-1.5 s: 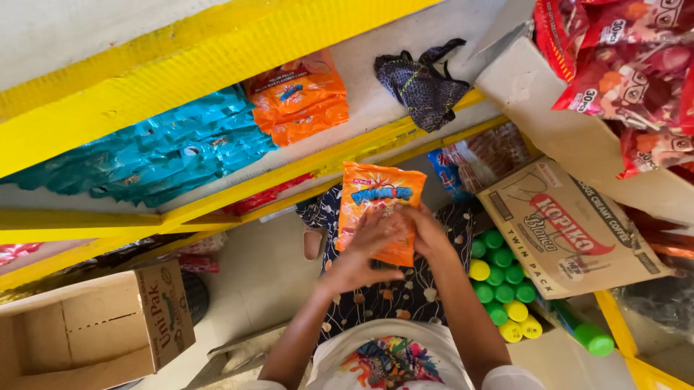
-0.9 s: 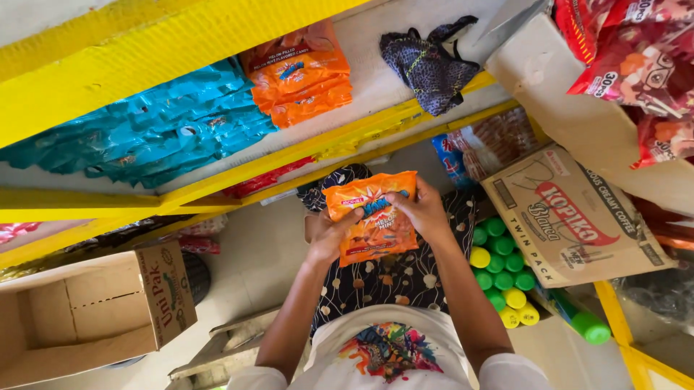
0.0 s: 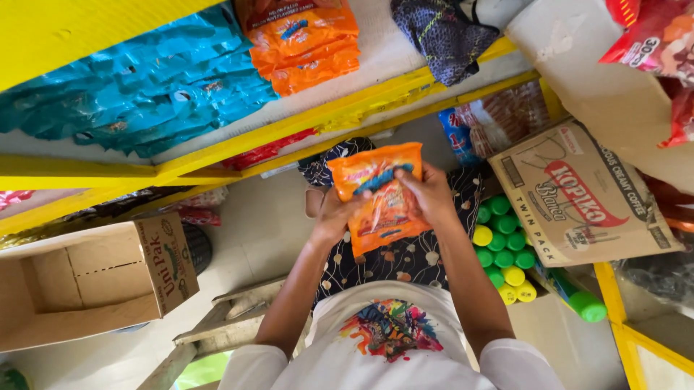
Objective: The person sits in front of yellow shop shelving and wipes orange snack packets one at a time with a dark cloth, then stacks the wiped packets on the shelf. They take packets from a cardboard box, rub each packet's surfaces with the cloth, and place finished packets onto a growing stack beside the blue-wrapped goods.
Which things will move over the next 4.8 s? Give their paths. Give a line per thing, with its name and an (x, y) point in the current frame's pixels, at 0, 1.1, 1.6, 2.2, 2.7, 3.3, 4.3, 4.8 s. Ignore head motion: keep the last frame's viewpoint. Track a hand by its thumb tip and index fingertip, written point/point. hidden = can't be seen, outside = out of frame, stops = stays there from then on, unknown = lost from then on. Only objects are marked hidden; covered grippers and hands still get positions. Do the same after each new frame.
orange snack packet: (381, 198) (380, 187) (376, 184) (368, 180) (366, 186) (371, 182) (379, 192) (372, 207)
left hand: (368, 195)/(366, 178) (364, 206)/(362, 184) (366, 208)/(363, 184) (364, 205)/(358, 181) (356, 198)/(351, 177) (364, 214)/(356, 184) (363, 221)/(361, 189) (353, 196)/(356, 187)
right hand: (399, 173)/(396, 166) (389, 188)/(396, 167) (388, 201)/(384, 186) (381, 200)/(386, 171) (390, 201)/(398, 177) (391, 211)/(398, 178) (401, 198)/(399, 179) (384, 204)/(389, 177)

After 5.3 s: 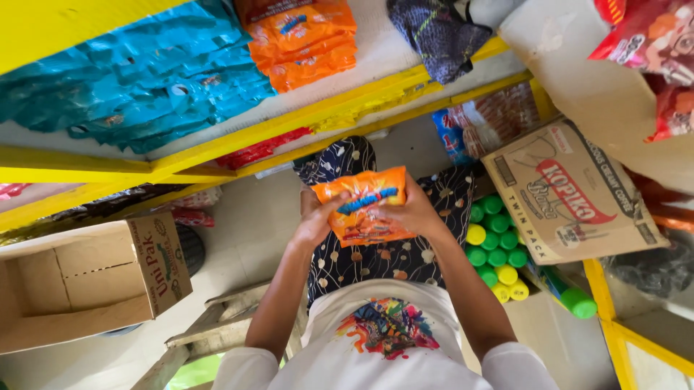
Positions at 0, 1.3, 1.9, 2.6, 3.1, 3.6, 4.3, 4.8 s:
orange snack packet: (365, 207) (344, 189) (343, 182) (317, 28) (300, 15) (321, 23) (322, 8) (326, 17)
left hand: (345, 194)/(335, 179) (304, 168)/(321, 169) (289, 157)/(316, 150) (278, 83)/(259, 53) (268, 44)/(259, 1) (299, 2)/outside outside (294, 4)/outside
right hand: (376, 207)/(380, 180) (368, 160)/(370, 150) (379, 148)/(368, 143) outside outside outside (343, 26)/(344, 36) (348, 28)/(349, 34)

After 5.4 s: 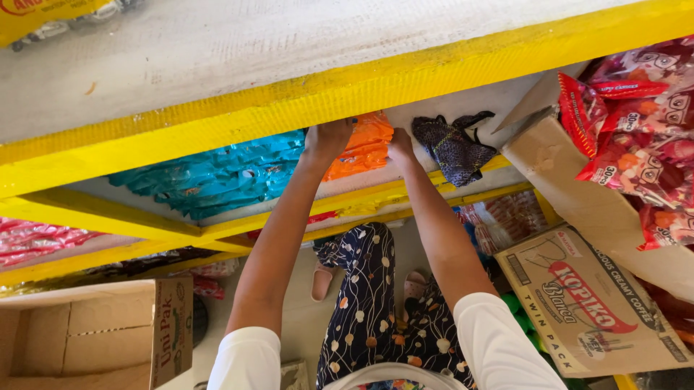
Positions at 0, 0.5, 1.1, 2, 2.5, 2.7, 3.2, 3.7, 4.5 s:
orange snack packet: (365, 128) (369, 125) (365, 124) (359, 122) (348, 120) (335, 127) stops
dark patterned cloth: (454, 148) (454, 148) (454, 148) (454, 148) (454, 148) (437, 144) (449, 166) (418, 277) (485, 323)
Kopiko cardboard box: (588, 303) (588, 303) (588, 303) (588, 303) (588, 303) (588, 303) (588, 303) (588, 303) (548, 325)
left hand: (351, 124)/(343, 107) (349, 123)/(342, 109) (348, 123)/(342, 110) (341, 120)/(335, 110) (338, 110)/(333, 105) (356, 146)/(352, 121) (397, 228)/(399, 209) (418, 255)/(410, 247) (466, 318)/(494, 305)
right hand: (376, 136)/(384, 141) (383, 133)/(383, 136) (385, 97)/(372, 95) (382, 97)/(355, 97) (403, 111)/(385, 100) (417, 141)/(425, 129) (448, 190)/(447, 183) (479, 270)/(477, 262) (584, 303)/(613, 308)

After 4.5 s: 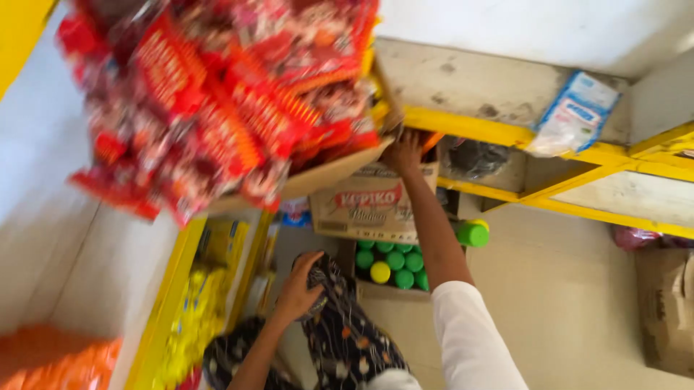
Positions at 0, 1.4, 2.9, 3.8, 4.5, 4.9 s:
Kopiko cardboard box: (374, 200) (409, 181) (382, 203) (387, 193) (381, 200) (384, 203)
left hand: (322, 283)/(322, 251) (359, 202)/(359, 182) (348, 242)/(365, 222) (364, 261)/(377, 244) (356, 266)/(370, 244) (350, 265)/(364, 247)
right hand: (383, 150)/(396, 130) (434, 155)/(442, 132) (387, 171)/(389, 156) (446, 204)/(447, 196) (436, 209)/(446, 199) (439, 242)/(448, 243)

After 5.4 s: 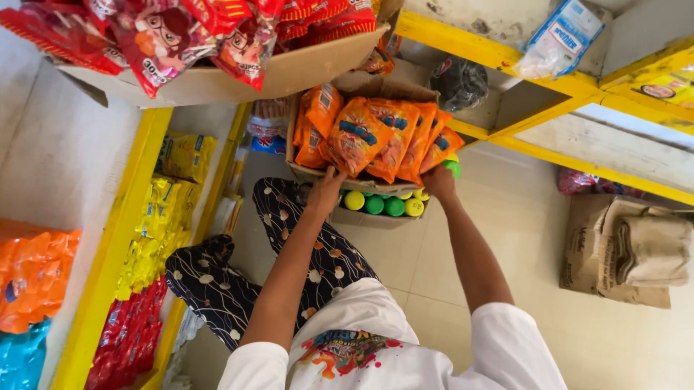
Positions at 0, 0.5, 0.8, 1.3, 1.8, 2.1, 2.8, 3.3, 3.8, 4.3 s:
dark patterned cloth: hidden hidden hidden hidden hidden (323, 197) (371, 156) (377, 141) (367, 124) (397, 180)
Kopiko cardboard box: (367, 139) (374, 145) (380, 146) (378, 143) (382, 145) (356, 152) stops
orange snack packet: (357, 136) (357, 136) (357, 136) (357, 136) (357, 136) (357, 136) (357, 136) (357, 136) (358, 120) (351, 161)
left hand: (330, 188)/(344, 172) (337, 194)/(353, 177) (348, 188)/(358, 176) (336, 187)/(348, 171) (340, 196)/(350, 175) (314, 177)/(316, 176) unknown
right hand: (420, 167)/(425, 168) (433, 183)/(432, 189) (436, 195)/(432, 201) (421, 200)/(424, 202) (431, 172)/(452, 157) (331, 196)/(336, 177) (362, 149)/(376, 137) (368, 129)/(383, 116) (368, 115)/(383, 116) (393, 165)/(386, 160)

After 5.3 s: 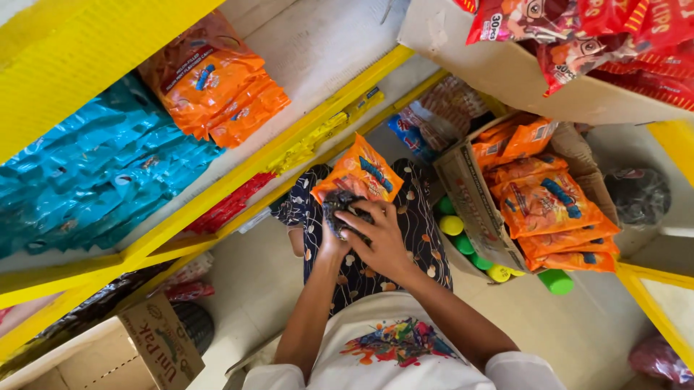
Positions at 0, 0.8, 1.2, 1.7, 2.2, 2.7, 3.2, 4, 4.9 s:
dark patterned cloth: (345, 211) (387, 160) (411, 166) (419, 159) (383, 152) (352, 192) (352, 180) (349, 213) (345, 213)
orange snack packet: (359, 181) (367, 205) (373, 203) (378, 205) (362, 210) (367, 204) (357, 213) (359, 203) (362, 197)
left hand: (316, 198)/(353, 193) (321, 202)/(358, 190) (343, 209)/(357, 201) (376, 246)/(377, 231) (320, 200)/(354, 185) (328, 202)/(351, 187) (322, 208)/(344, 189) (328, 206)/(347, 192) (330, 205)/(351, 194)
right hand: (349, 228)/(342, 211) (382, 155)/(388, 142) (399, 176)/(412, 148) (407, 170)/(417, 136) (381, 171)/(389, 142) (354, 208)/(351, 185) (347, 201)/(352, 175) (352, 227)/(355, 207) (349, 225)/(352, 206)

